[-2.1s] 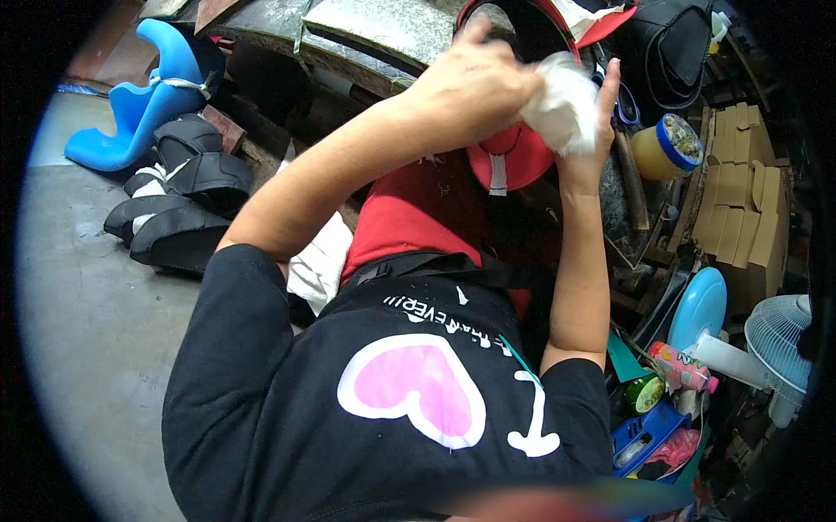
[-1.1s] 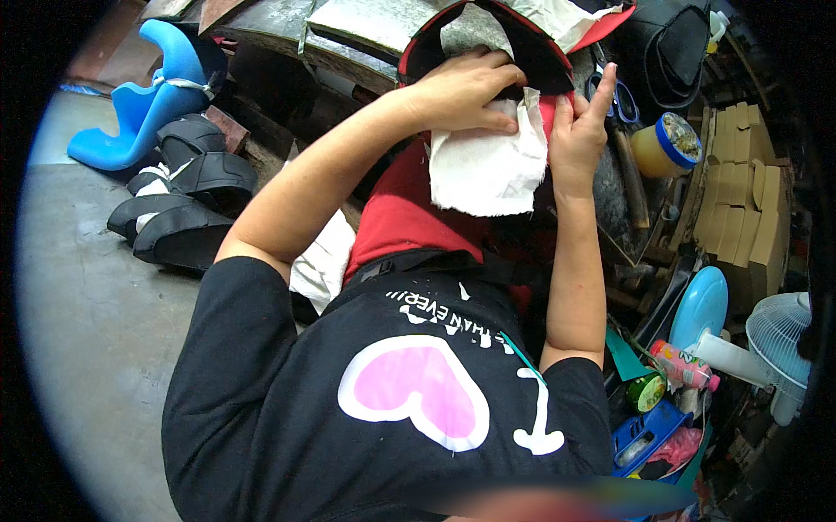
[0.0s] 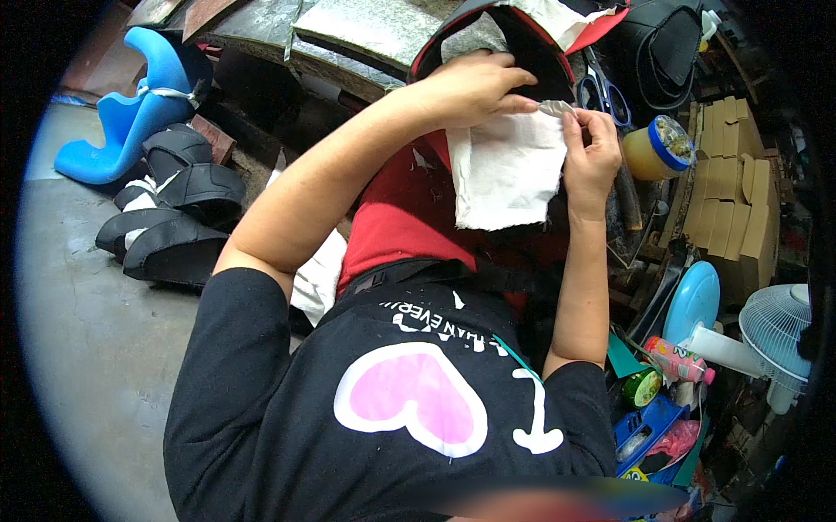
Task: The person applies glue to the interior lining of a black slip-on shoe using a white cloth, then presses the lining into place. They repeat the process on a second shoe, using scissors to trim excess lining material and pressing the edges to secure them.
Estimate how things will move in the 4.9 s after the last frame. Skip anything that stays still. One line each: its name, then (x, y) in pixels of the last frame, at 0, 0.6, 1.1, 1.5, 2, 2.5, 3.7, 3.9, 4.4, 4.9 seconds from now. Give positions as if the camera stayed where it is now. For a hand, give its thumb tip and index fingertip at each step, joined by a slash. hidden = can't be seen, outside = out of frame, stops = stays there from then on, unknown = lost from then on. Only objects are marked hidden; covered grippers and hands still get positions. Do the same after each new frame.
black and red shoe upper: (509, 72) (518, 77) (519, 84) (517, 80) (521, 86) (519, 98) (515, 85) (516, 86) (518, 73) (518, 75)
white lining cloth: (504, 167) (505, 177) (501, 179) (504, 179) (495, 186) (482, 183) (485, 177) stops
left hand: (529, 122)/(532, 79) (540, 128)/(541, 83) (543, 139)/(543, 88) (544, 134)/(546, 86) (539, 102)/(523, 123) (530, 106)/(526, 95) (521, 102)/(523, 95) (518, 96)/(518, 91) (534, 105)/(532, 91) (520, 89)/(523, 83)
right hand: (564, 113)/(571, 111) (570, 118)/(573, 119) (569, 113)/(574, 115) (585, 113)/(584, 108) (565, 112)/(597, 83) (562, 111)/(589, 84) (542, 107)/(564, 77) (535, 100)/(574, 64) (546, 104)/(582, 71) (535, 104)/(582, 69)

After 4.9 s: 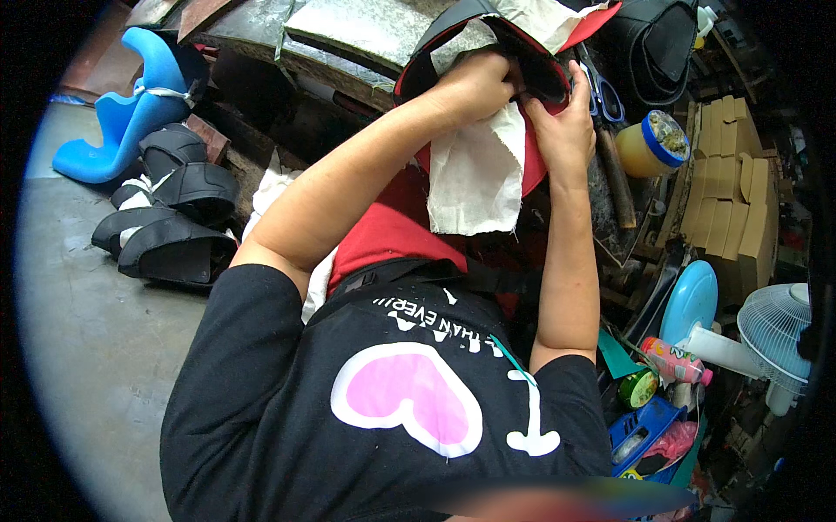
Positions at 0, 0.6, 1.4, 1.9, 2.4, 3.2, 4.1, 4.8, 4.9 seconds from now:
black and red shoe upper: (509, 72) (507, 64) (502, 56) (509, 64) (518, 60) (451, 163) hidden (523, 73) (524, 71)
white lining cloth: (475, 174) (472, 169) (501, 177) (503, 184) (507, 176) (509, 169) (498, 179) (484, 177) (483, 177)
left hand: (511, 85)/(515, 79) (505, 70)/(509, 67) (501, 117)/(523, 104) (505, 122)/(536, 101) (527, 114)/(527, 72) (527, 81)/(528, 74) (534, 96)/(537, 84) (523, 93)/(525, 78) (524, 98)/(525, 85)
right hand: (526, 100)/(574, 65) (529, 100)/(540, 58) (524, 81)/(530, 73) (535, 113)/(560, 114) (548, 105)/(567, 102) (560, 98)/(576, 103) (568, 100)/(579, 102) (525, 152)/(535, 127) (532, 150)/(537, 126)

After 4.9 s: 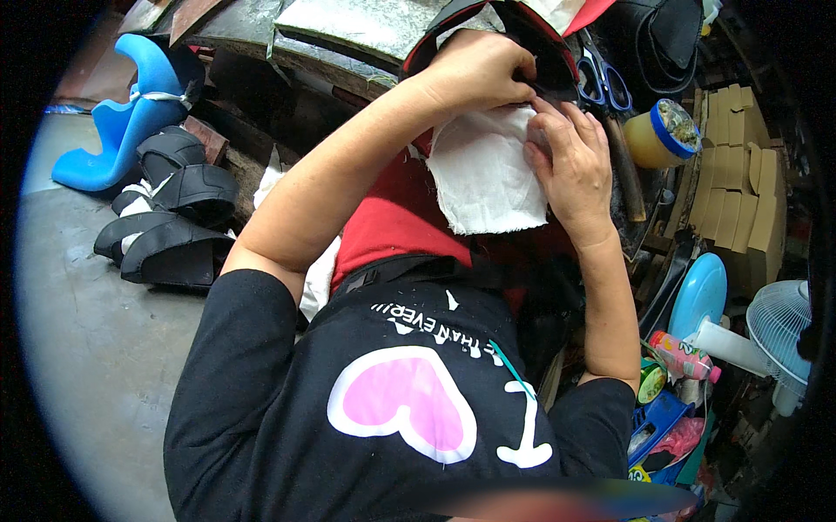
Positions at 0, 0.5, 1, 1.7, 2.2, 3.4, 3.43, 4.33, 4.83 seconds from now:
black and red shoe upper: (525, 59) (523, 63) (514, 58) (527, 29) (493, 51) (510, 32) (511, 33) (499, 26) (505, 36)
white lining cloth: (486, 170) (488, 170) (493, 172) (503, 154) (498, 171) (495, 159) stops
left hand: (527, 87)/(527, 73) (530, 99)/(531, 87) (521, 110)/(531, 98) (544, 86)/(561, 73) (684, 140)/(686, 95) (535, 89)/(540, 71) (536, 85)/(541, 70) (531, 56)/(536, 55) (535, 73)/(534, 61)
right hand: (536, 141)/(541, 116) (533, 142)/(547, 112) (555, 119)/(561, 91) (702, 188)/(720, 171) (698, 182)/(688, 154) (556, 114)/(599, 67) (561, 116)/(602, 70) (508, 114)/(526, 84) (549, 118)/(569, 97)

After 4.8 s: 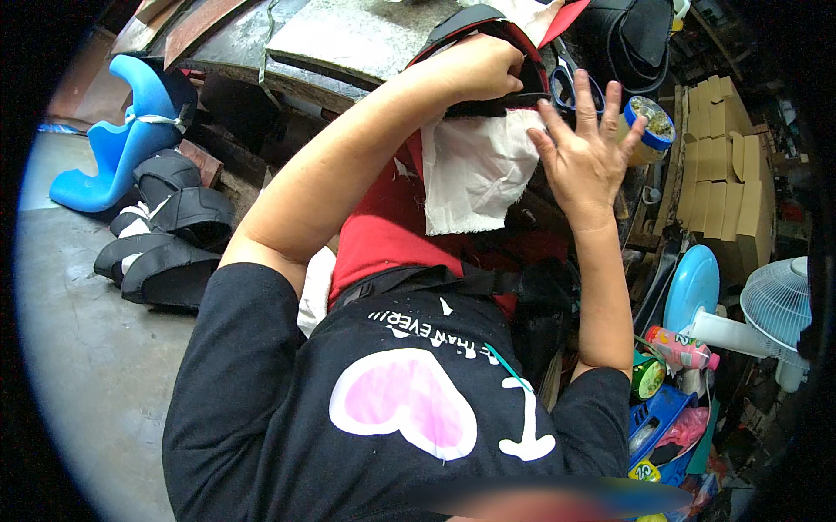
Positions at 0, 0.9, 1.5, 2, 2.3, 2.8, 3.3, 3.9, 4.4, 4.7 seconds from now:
black and red shoe upper: (483, 52) (485, 50) (493, 65) (493, 65) (493, 65) (478, 50) (481, 61) (488, 66) (487, 70) (482, 71)
white lining cloth: (475, 170) (483, 169) (531, 182) (531, 182) (531, 182) (504, 169) stops
left hand: (513, 85)/(512, 74) (525, 89)/(523, 75) (645, 140)/(661, 114) (644, 142)/(673, 128) (593, 73)/(605, 65) (526, 83)/(534, 64) (520, 85)/(524, 69) (520, 62)/(540, 55) (519, 67)/(536, 60) (515, 72)/(534, 64)
right hand: (528, 129)/(547, 107) (542, 147)/(556, 134) (680, 186)/(671, 153) (670, 183)/(662, 160) (656, 174)/(652, 146) (552, 118)/(563, 82) (555, 112)/(563, 82) (517, 108)/(527, 81) (532, 119)/(530, 97) (524, 122)/(532, 103)

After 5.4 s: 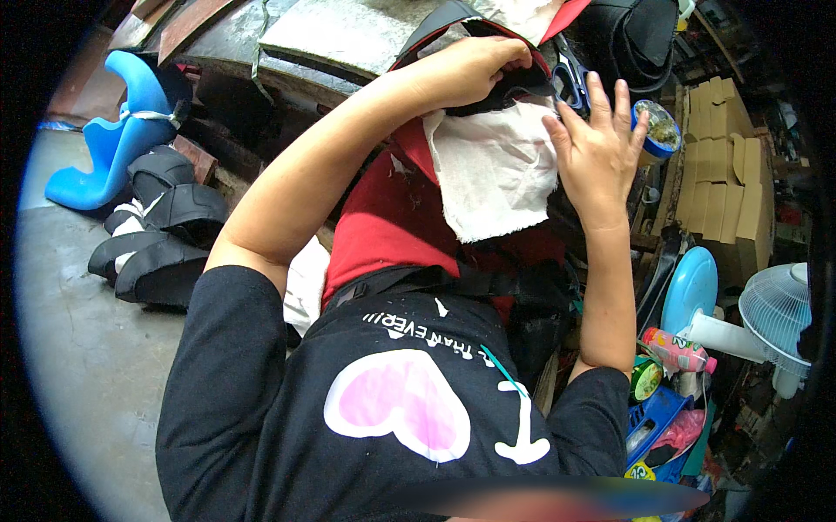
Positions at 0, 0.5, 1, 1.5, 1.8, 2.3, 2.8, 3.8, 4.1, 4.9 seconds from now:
black and red shoe upper: (477, 65) (512, 50) (510, 59) (503, 65) (492, 66) (486, 76) (493, 85) (510, 74) (503, 73) (499, 69)
white lining cloth: (491, 170) (527, 141) (527, 133) (537, 158) (510, 160) (505, 157) (514, 154) (529, 143) (530, 144) (506, 169)
left hand: (502, 73)/(527, 62) (493, 54)/(504, 45) (514, 82)/(527, 62) (510, 121)/(522, 71) (492, 115)/(502, 59) (459, 126)/(483, 89) (460, 110)/(465, 95) (498, 84)/(508, 77) (500, 102)/(507, 93) (498, 73)/(507, 60)
right hand: (542, 119)/(562, 102) (576, 88)/(614, 47) (527, 195)/(529, 138) (544, 219)/(545, 163) (519, 128)/(524, 71) (499, 143)/(506, 94) (509, 135)/(498, 104) (494, 162)/(485, 129) (497, 171)/(501, 143) (521, 111)/(521, 83)

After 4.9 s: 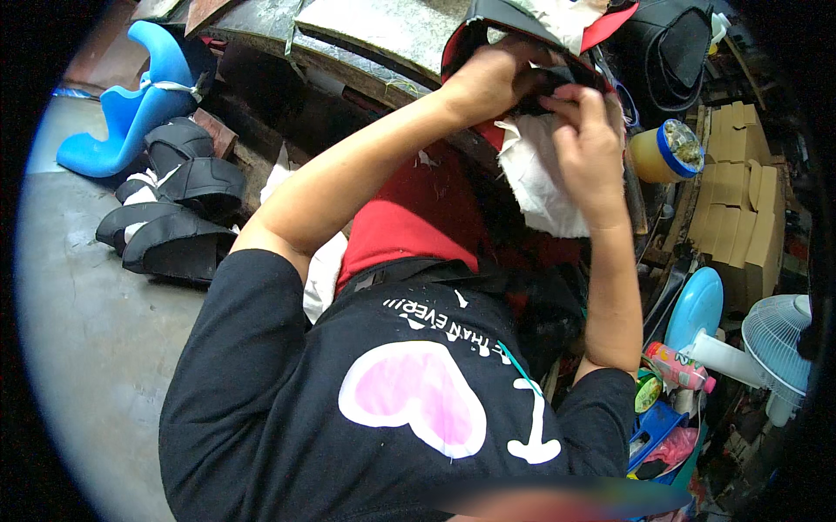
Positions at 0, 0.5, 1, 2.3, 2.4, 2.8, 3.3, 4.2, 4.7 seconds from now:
black and red shoe upper: (536, 72) (539, 87) (535, 87) (524, 87) stops
left hand: (536, 76)/(545, 65) (483, 113)/(499, 110) (520, 136)/(491, 121) (485, 113)/(482, 108) (489, 108)/(487, 103) (503, 116)/(476, 103) (489, 126)/(465, 121) (485, 111)/(467, 110) (498, 106)/(492, 102)
right hand: (557, 117)/(559, 89) (534, 128)/(534, 115) (537, 134)/(535, 120) (514, 159)/(511, 146) (516, 160)/(512, 151) (525, 170)/(524, 167) (532, 140)/(534, 121) (506, 167)/(525, 129) (511, 150)/(514, 144)

